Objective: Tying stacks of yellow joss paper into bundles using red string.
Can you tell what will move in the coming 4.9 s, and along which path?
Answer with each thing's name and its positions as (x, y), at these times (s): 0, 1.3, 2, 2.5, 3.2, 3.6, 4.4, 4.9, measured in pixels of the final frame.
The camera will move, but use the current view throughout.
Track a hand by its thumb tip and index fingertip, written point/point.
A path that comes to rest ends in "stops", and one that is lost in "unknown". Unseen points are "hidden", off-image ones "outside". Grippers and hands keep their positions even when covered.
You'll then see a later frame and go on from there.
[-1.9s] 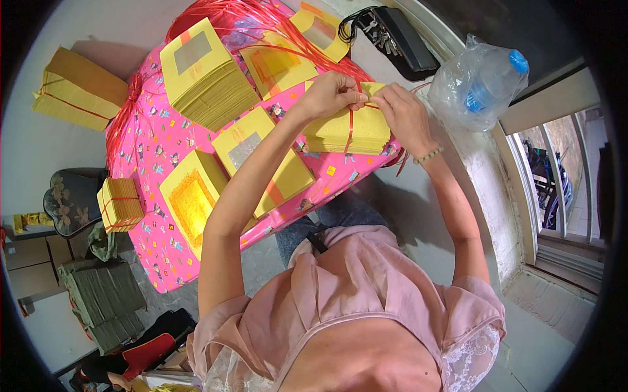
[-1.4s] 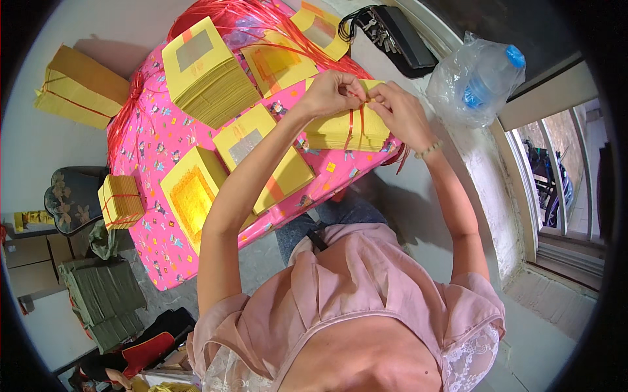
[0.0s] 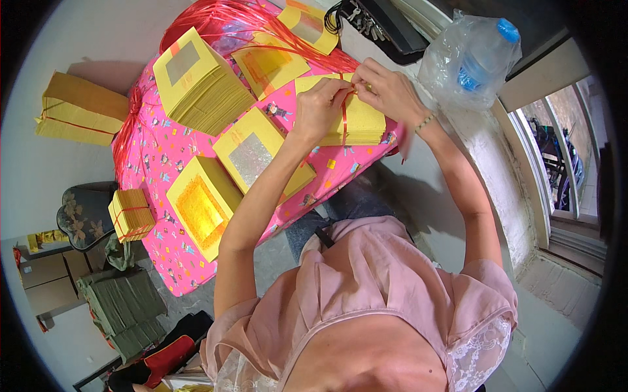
left hand: (347, 92)/(347, 85) (286, 112)/(302, 100) (320, 91)/(294, 88) (324, 92)/(310, 85) (317, 76)/(319, 83) (311, 82)/(290, 82) (316, 98)/(297, 93) (305, 110)/(313, 104)
right hand: (359, 87)/(362, 81) (390, 111)/(383, 85) (374, 85)/(380, 74) (375, 81)/(376, 71) (370, 72)/(357, 77) (374, 76)/(363, 76) (384, 91)/(376, 80) (395, 104)/(375, 93)

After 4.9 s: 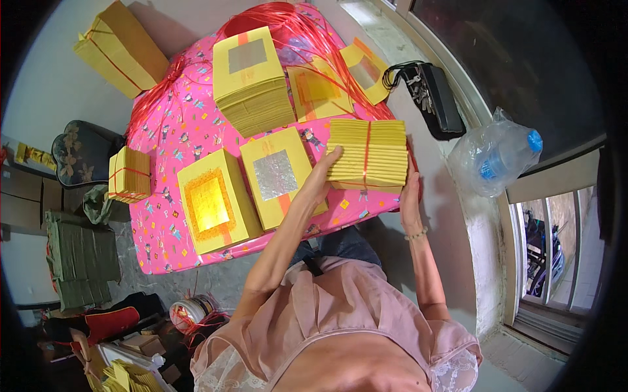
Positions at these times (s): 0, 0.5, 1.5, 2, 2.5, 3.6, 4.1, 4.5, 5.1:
yellow joss paper bundle tied with red string: (367, 154) (352, 157) (364, 152) (366, 153) (364, 153) (153, 221) (145, 238) (138, 228) (129, 196)
left hand: (339, 148)/(345, 144) (302, 159)/(328, 155) (363, 120)/(342, 107) (366, 129)/(352, 122) (317, 128)/(312, 125) (152, 272)/(156, 233) (153, 267)/(156, 252) (137, 236)/(138, 246) (126, 202)/(126, 217)
right hand: (418, 170)/(402, 153) (371, 180)/(394, 128) (376, 152)/(399, 132) (379, 154)/(396, 136) (385, 179)/(405, 156) (199, 261)/(166, 252) (275, 218)/(257, 200) (310, 213)/(301, 196) (315, 219)/(307, 206)

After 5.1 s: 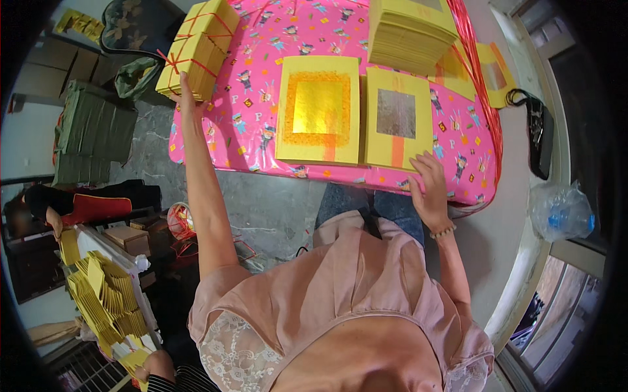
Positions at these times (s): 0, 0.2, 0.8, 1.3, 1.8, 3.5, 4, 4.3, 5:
sheaf of gold-foil yellow joss paper: (318, 108) (318, 108) (318, 108) (319, 109) (320, 108) (323, 82) stops
left hand: (187, 71)/(174, 91) (187, 77)/(176, 92) (312, 166)/(311, 150) (311, 158)/(309, 150) (312, 155)/(310, 149) (337, 122)/(333, 82) (337, 121)/(333, 84) (335, 121)/(330, 85) (337, 134)/(330, 90)
right hand: (412, 177)/(413, 162) (382, 173)/(383, 155) (348, 163)/(351, 152) (350, 155)/(352, 151) (352, 153)/(353, 150) (323, 64)/(327, 63) (324, 68)/(326, 62) (335, 94)/(331, 70) (337, 140)/(328, 102)

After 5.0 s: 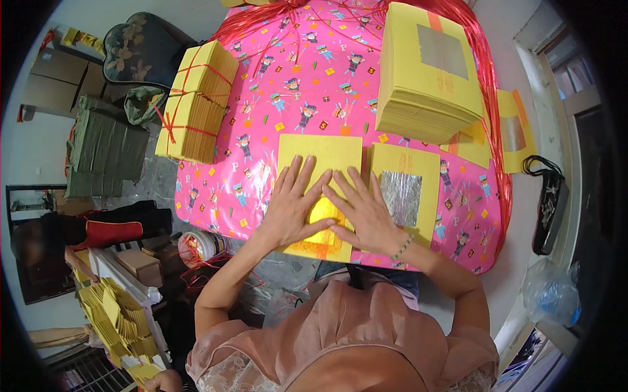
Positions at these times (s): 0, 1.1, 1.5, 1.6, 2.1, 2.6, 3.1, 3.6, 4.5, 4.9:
sheaf of gold-foil yellow joss paper: (320, 166) (320, 166) (318, 165) (318, 161) (311, 169) (235, 180) (243, 190) (235, 206) stops
sheaf of gold-foil yellow joss paper: hidden hidden hidden hidden hidden (313, 207) (313, 207) (314, 206) (316, 190) (320, 161)
left hand: (334, 220)/(330, 172) (320, 214)/(313, 167) (298, 185)/(295, 150) (282, 167)/(269, 142) (279, 169)/(263, 153) (215, 199)/(205, 188) (217, 199)/(206, 190) (302, 252)/(299, 230) (302, 218)/(299, 203) (331, 209)/(328, 170)
right hand: (333, 226)/(326, 188) (335, 216)/(325, 184) (335, 188)/(332, 171) (335, 185)/(334, 171) (325, 203)/(324, 191) (342, 252)/(341, 233) (342, 251)/(343, 241) (343, 245)/(343, 240) (346, 190)/(354, 182) (344, 139)/(356, 144)

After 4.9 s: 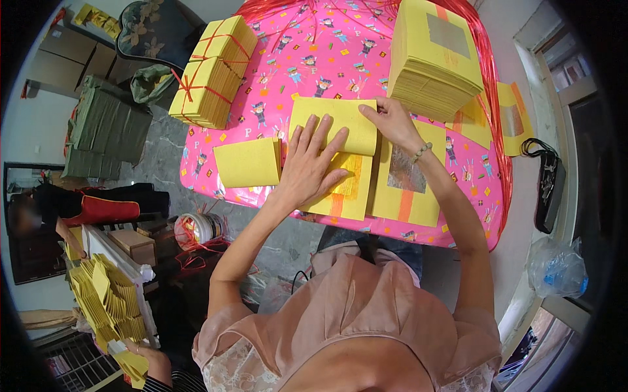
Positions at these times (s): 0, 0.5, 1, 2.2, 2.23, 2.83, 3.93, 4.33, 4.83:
sheaf of gold-foil yellow joss paper: (335, 125) (335, 127) (334, 127) (336, 128) (336, 127) (336, 128) (259, 144) (241, 164) (252, 161)
left hand: (344, 171)/(344, 131) (346, 170)/(344, 131) (346, 169)/(344, 131) (349, 178)/(346, 133) (349, 178)/(345, 132) (336, 176)/(333, 132) (233, 159)/(225, 142) (224, 177)/(218, 167) (233, 170)/(228, 162)
right hand: (358, 108)/(368, 116) (346, 101)/(351, 90) (338, 108)/(339, 102) (354, 181)/(347, 147) (354, 182)/(346, 148) (354, 176)/(345, 147) (356, 180)/(352, 163) (360, 179)/(354, 165) (362, 179)/(355, 165)

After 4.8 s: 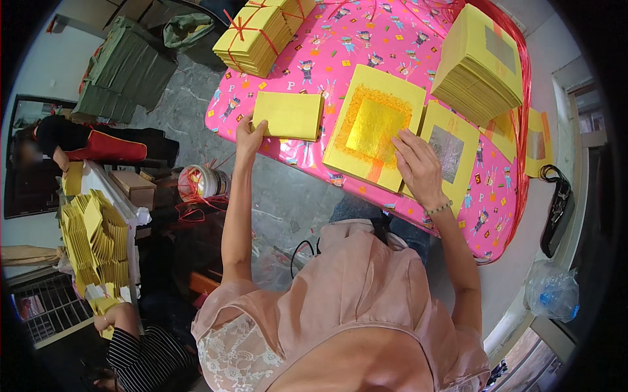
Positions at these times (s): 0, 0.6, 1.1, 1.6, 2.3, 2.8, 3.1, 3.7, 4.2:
sheaf of gold-foil yellow joss paper: (376, 126) (376, 126) (376, 126) (376, 126) (376, 126) (376, 126) (378, 126) (378, 123) (383, 112)
left hand: (264, 120)/(260, 112) (268, 121)/(262, 111) (268, 124)/(256, 111) (300, 128)/(271, 109) (298, 126)/(267, 106) (351, 177)/(354, 149) (350, 176)/(354, 155) (351, 168)/(354, 151) (367, 146)/(378, 113)
right hand: (400, 154)/(397, 139) (401, 154)/(398, 140) (401, 154)/(398, 140) (401, 155)/(397, 140) (385, 187)/(389, 173) (387, 179)/(388, 177) (388, 176)/(389, 175) (388, 176)/(391, 170) (409, 122)/(413, 118)

